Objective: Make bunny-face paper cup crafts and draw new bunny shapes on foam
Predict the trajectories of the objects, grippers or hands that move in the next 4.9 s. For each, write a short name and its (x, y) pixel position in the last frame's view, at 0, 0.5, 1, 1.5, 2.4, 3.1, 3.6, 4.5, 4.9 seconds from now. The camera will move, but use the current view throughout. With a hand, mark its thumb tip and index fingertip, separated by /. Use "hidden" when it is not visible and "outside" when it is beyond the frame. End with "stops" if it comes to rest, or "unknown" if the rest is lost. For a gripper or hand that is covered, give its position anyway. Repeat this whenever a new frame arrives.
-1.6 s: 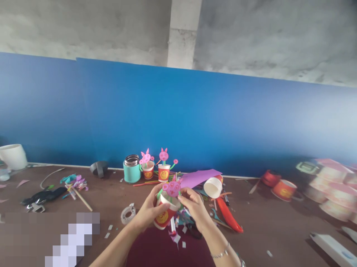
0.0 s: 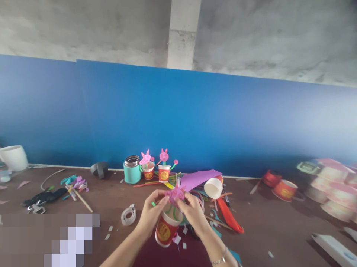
red paper cup craft with pink bunny face and green arms: (168, 225) (166, 228) (169, 230) (168, 231) (166, 231) (166, 231) (168, 235) (167, 243) (169, 243)
left hand: (169, 197)/(170, 196) (164, 195)/(164, 198) (171, 202)/(171, 194) (164, 210)/(162, 208) (164, 201)/(162, 208) (166, 201)/(166, 205) (169, 205)/(167, 208) (171, 206)/(170, 212) (169, 204)/(168, 212)
right hand: (175, 197)/(174, 199) (176, 197)/(173, 199) (176, 196)/(176, 199) (178, 194)/(178, 199) (171, 212)/(166, 213) (172, 210)/(168, 211) (171, 201)/(169, 205) (171, 204)/(170, 208) (173, 201)/(169, 203)

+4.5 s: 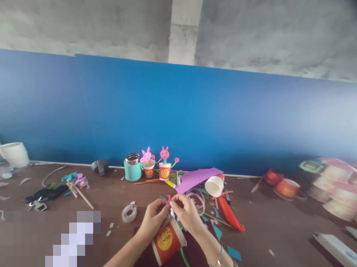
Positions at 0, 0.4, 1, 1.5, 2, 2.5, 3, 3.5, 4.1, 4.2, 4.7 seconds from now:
red paper cup craft with pink bunny face and green arms: (168, 240) (170, 240) (168, 238) (167, 239) (169, 238) (167, 240) (166, 224) (171, 226) (173, 229) (173, 229) (168, 218)
left hand: (172, 203)/(171, 210) (170, 202)/(169, 209) (170, 202)/(169, 208) (169, 201)/(168, 210) (170, 203)/(167, 211) (170, 203)/(166, 212) (161, 197)/(160, 203) (166, 196)/(163, 203) (169, 198)/(168, 203) (169, 198)/(168, 205) (161, 193)/(161, 197)
right hand: (171, 202)/(171, 206) (174, 199)/(170, 200) (175, 200)/(173, 206) (174, 201)/(172, 207) (175, 200)/(172, 206) (174, 200)/(172, 206) (181, 204)/(192, 217) (176, 196)/(180, 203) (176, 199)/(180, 206) (175, 200)/(180, 207) (183, 194)/(179, 188)

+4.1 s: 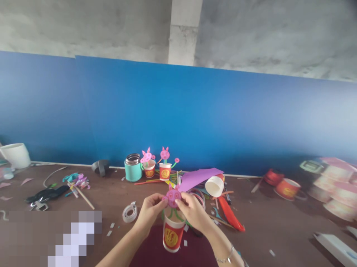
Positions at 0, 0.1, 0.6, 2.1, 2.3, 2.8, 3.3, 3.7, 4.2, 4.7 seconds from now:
red paper cup craft with pink bunny face and green arms: (173, 229) (173, 229) (168, 218) hidden hidden (147, 210) stops
small pink foam paw circle: hidden hidden (180, 190) (171, 212) (172, 207) (177, 217) hidden hidden hidden hidden
thin white double-sided tape roll: (195, 200) (195, 200) (195, 200) (195, 200) (195, 200) (193, 202) (179, 202) (180, 203) (179, 205) (180, 207)
left hand: (170, 198)/(169, 203) (170, 198)/(168, 205) (162, 193)/(161, 197) unknown
right hand: (176, 199)/(181, 206) (176, 200)/(181, 207) (183, 194)/(180, 188) (174, 211)/(172, 216) (176, 206)/(175, 213) (195, 210)/(193, 213) (182, 215)/(177, 213) (183, 214)/(179, 215) (182, 215)/(179, 215) (182, 215)/(179, 221)

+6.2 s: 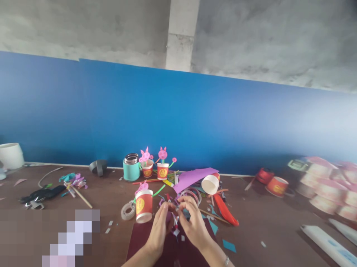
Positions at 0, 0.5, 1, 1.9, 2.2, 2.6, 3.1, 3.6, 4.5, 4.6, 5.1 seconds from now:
right hand: (181, 210)/(180, 213) (175, 219)/(174, 222) (172, 219)/(172, 217) (179, 204)/(174, 209) (178, 207)/(176, 214) (181, 206)/(180, 209) (180, 210)/(175, 211) (179, 210)/(174, 214) (180, 210)/(177, 215) (182, 207)/(179, 211) (178, 211)/(175, 211)

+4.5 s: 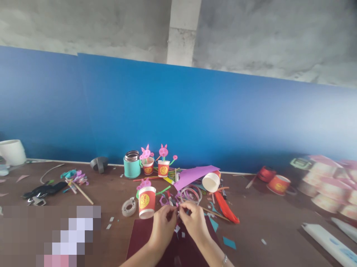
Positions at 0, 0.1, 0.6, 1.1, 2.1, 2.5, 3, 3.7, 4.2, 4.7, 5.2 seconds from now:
red paper cup craft with pink bunny face and green arms: (147, 201) (147, 201) (147, 201) (147, 201) (151, 197) (152, 197) (154, 197) (159, 194) (160, 196) (163, 198) (165, 205)
small pink foam paw circle: hidden (178, 205) (173, 203) (179, 202) (169, 185) (169, 184) (170, 183) (173, 177) (173, 179) (177, 178) (174, 180)
left hand: (177, 210)/(179, 213) (177, 208)/(179, 212) (174, 203)/(172, 213) (165, 201)/(164, 198) (154, 201)/(142, 187) (154, 202)/(142, 188) (154, 203)/(144, 186) (159, 203)/(156, 190) (161, 205)/(157, 191) (165, 210)/(160, 192) (167, 180)/(167, 184)
right hand: (181, 207)/(177, 212) (182, 204)/(179, 208) (179, 209)/(175, 208) (181, 202)/(182, 206) (169, 183)/(171, 188) (168, 183)/(172, 188) (170, 183)/(173, 178) (173, 179)/(173, 177) (173, 180)/(174, 181) (176, 182)/(182, 179) (175, 182)/(179, 176)

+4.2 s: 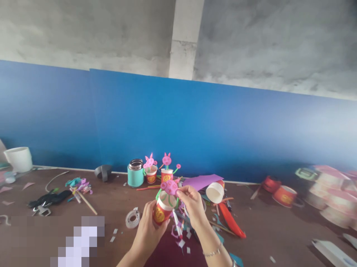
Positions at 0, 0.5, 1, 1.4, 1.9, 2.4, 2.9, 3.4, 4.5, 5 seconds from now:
red paper cup craft with pink bunny face and green arms: (165, 207) (168, 210) (170, 217) (172, 220) (170, 222) (170, 220) (169, 221) (171, 219) (172, 213) (163, 205)
small pink foam paw circle: (177, 190) (181, 189) (178, 191) (178, 190) (179, 192) (179, 192) (178, 191) (179, 188) (176, 192) (166, 181)
left hand: (165, 217)/(161, 202) (170, 223)/(164, 203) (172, 191)/(171, 195) (172, 191)/(170, 196) (174, 192)/(173, 198) (174, 191)/(174, 193) (170, 190)/(169, 196) (173, 191)/(172, 190) (172, 193)/(171, 195) (161, 183)/(160, 184)
right hand: (177, 190)/(178, 191) (180, 192)/(186, 189) (179, 193)/(183, 187) (180, 191)/(179, 188) (180, 193)/(178, 195) (181, 194)/(178, 195) (179, 192)/(179, 196) (180, 190)/(179, 190) (176, 193)/(174, 195) (161, 210)/(164, 192)

